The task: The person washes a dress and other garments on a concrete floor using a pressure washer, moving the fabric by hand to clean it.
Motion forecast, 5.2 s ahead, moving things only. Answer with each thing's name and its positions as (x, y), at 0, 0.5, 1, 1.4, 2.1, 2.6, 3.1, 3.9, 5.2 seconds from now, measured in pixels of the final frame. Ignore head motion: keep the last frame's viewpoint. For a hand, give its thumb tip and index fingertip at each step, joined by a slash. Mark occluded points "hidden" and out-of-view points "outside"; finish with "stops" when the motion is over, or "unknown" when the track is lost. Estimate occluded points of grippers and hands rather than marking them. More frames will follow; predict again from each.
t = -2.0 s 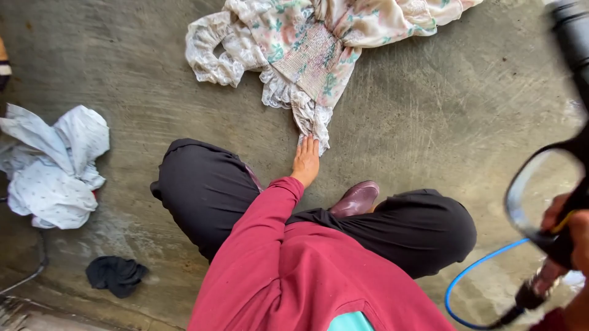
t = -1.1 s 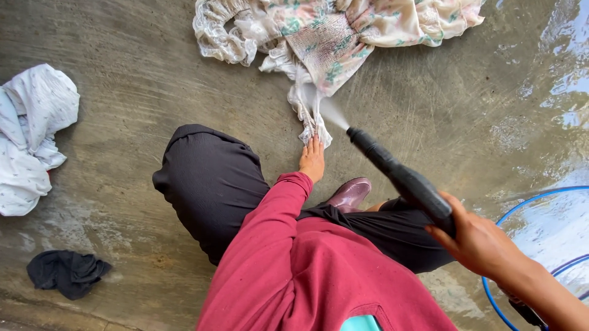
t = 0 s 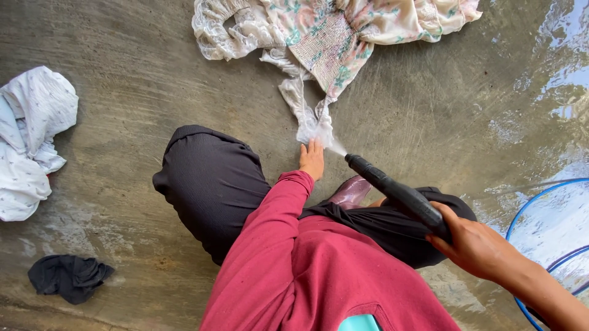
cream floral dress with lace straps: (327, 37) (329, 31) (330, 23) (332, 24) (330, 29) (329, 34) (335, 23) (346, 11) (344, 34)
black pressure washer spray gun: (405, 198) (441, 185) (432, 177) (422, 175) (411, 196) (404, 204) (446, 177) (427, 150) (392, 118)
left hand: (318, 164)/(321, 144) (318, 165)/(321, 143) (317, 168)/(320, 143) (316, 170)/(320, 142) (315, 165)/(320, 143) (318, 162)/(318, 145) (324, 143)/(326, 133) (326, 101)/(332, 101) (337, 119)/(334, 117)
right hand: (430, 240)/(428, 206) (459, 237)/(466, 197) (451, 228)/(455, 188) (442, 226)/(449, 183) (432, 238)/(433, 206) (428, 246)/(425, 212) (459, 223)/(467, 186) (447, 204)/(456, 161) (412, 170)/(421, 125)

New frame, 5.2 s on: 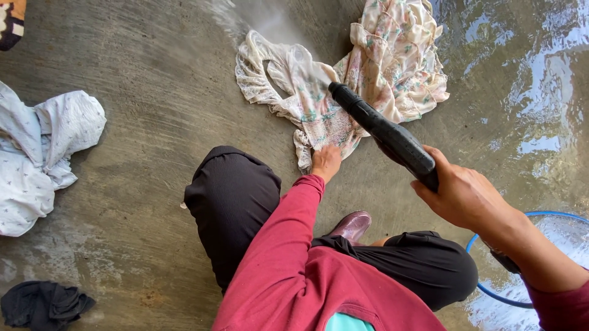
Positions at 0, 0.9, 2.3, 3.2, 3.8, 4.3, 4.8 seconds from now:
cream floral dress with lace straps: (348, 85) (346, 88) (346, 88) (348, 90) (346, 93) stops
black pressure washer spray gun: (398, 143) (382, 173) (398, 185) (416, 187) (421, 195) (424, 203) (422, 212)
left hand: (340, 155)/(337, 153) (323, 149)/(318, 135) (320, 150)/(321, 130) (322, 153)/(322, 133) (329, 166)/(327, 149) (336, 186)/(337, 178) (336, 185)/(333, 177)
right hand: (416, 187)/(422, 149) (407, 215)/(406, 177) (422, 228)/(421, 192) (433, 228)/(436, 197) (436, 236)/(440, 208) (441, 245)/(441, 218) (440, 252)/(444, 234)

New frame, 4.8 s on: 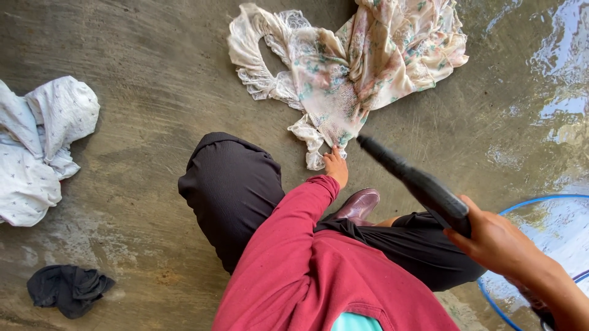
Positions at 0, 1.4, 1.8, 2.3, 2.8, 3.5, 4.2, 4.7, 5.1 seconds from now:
cream floral dress with lace straps: (352, 66) (346, 58) (344, 61) (342, 73) (349, 74) (351, 69) (349, 67) stops
black pressure washer spray gun: (431, 193) (464, 180) (471, 202) (514, 201) (457, 196) (494, 151) (454, 167) (475, 123) (461, 141)
left hand: (341, 163)/(338, 154) (322, 120)/(325, 106) (327, 145)/(336, 120) (331, 132)/(334, 131) (336, 150)/(350, 145) (327, 170)/(339, 137) (314, 136)/(326, 130) (321, 139)/(331, 129) (327, 128)/(328, 130)
right hand: (449, 235)/(454, 216) (456, 219)/(478, 216) (465, 238)/(482, 225) (500, 230)/(506, 262) (454, 231)/(478, 197) (483, 181)/(495, 174) (448, 195)/(458, 183) (461, 156)/(482, 138) (449, 171)/(467, 160)

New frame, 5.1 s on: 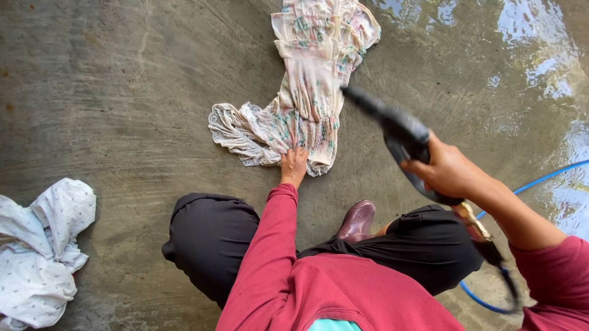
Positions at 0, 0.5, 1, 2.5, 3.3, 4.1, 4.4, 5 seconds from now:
cream floral dress with lace straps: (306, 94) (305, 92) (334, 48) (284, 65) (278, 72) (275, 73) (276, 71) (282, 60)
black pressure washer spray gun: (405, 136) (413, 177) (529, 165) (409, 195) (386, 189) (390, 180) (396, 178) (421, 146)
left hand: (303, 155)/(304, 156) (296, 151)/(302, 149) (329, 78)/(327, 76) (307, 149)/(294, 125) (300, 146)/(295, 130) (298, 146)/(294, 129) (301, 148)/(293, 127) (294, 105)/(273, 90)
right hand: (403, 166)/(418, 151) (419, 207)/(425, 188) (510, 197)/(513, 207) (419, 232)/(424, 187) (400, 223)/(400, 178) (406, 215)/(402, 172) (410, 210)/(410, 171) (425, 180)/(439, 192)

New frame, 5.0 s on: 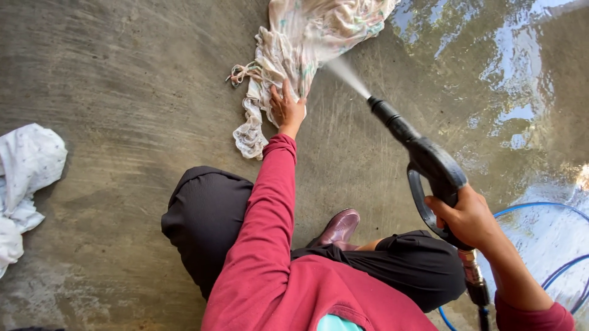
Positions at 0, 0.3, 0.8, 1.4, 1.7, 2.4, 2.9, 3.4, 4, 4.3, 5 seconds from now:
cream floral dress with lace straps: (302, 51) (303, 51) (312, 66) (311, 71) (311, 70) (311, 79) (311, 77) (310, 76) (309, 80) (311, 80) (306, 75)
black pressure washer spray gun: (433, 167) (460, 168) (438, 194) (425, 173) (398, 185) (395, 199) (401, 198) (403, 200) (413, 195) (426, 190) (490, 218)
left hand: (303, 99)/(285, 79) (311, 100)/(315, 95) (311, 137)/(315, 109) (312, 143)/(315, 125) (311, 143)/(315, 128) (313, 155)/(315, 137) (313, 155)/(317, 140) (312, 156)/(316, 139) (313, 157)/(316, 140) (312, 156)/(316, 138) (319, 129)/(323, 126)
right hand: (431, 201)/(442, 215) (451, 204)/(458, 229) (438, 226)/(451, 226) (422, 211)/(433, 216) (404, 218)/(409, 186) (423, 235)/(414, 195) (431, 233)/(420, 193) (435, 233)/(422, 194) (438, 234)/(431, 192) (446, 230)/(443, 189) (489, 256)/(500, 280)

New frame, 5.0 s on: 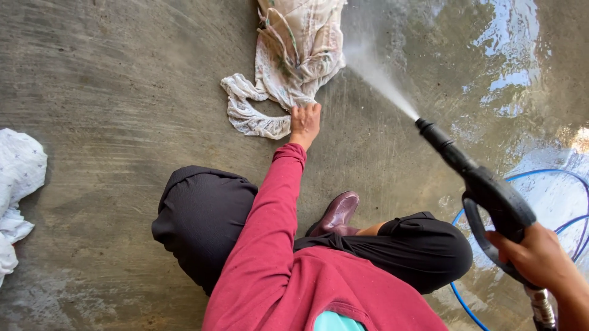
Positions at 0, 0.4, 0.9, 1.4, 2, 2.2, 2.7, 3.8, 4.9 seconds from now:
cream floral dress with lace straps: (294, 55) (296, 53) (295, 53) (294, 55) (296, 51) (297, 49) (298, 48) (297, 50) (288, 42)
black pressure washer spray gun: (492, 198) (469, 206) (448, 206) (444, 206) (445, 209) (437, 214) (442, 208) (422, 209) (438, 204)
left hand: (312, 114)/(316, 110) (310, 104)/(311, 90) (310, 105)/(306, 106) (294, 111)/(293, 98) (309, 115)/(290, 96) (285, 98)/(286, 95) (283, 101)/(286, 95) (285, 114)/(289, 110) (268, 91)/(275, 82)
right hand: (491, 236)/(503, 259) (467, 243)/(483, 265) (451, 244)/(463, 256) (447, 242)/(458, 249) (448, 246)/(460, 261) (442, 251)/(453, 260) (444, 249)/(457, 265) (429, 245)/(439, 236) (443, 243)/(456, 260)

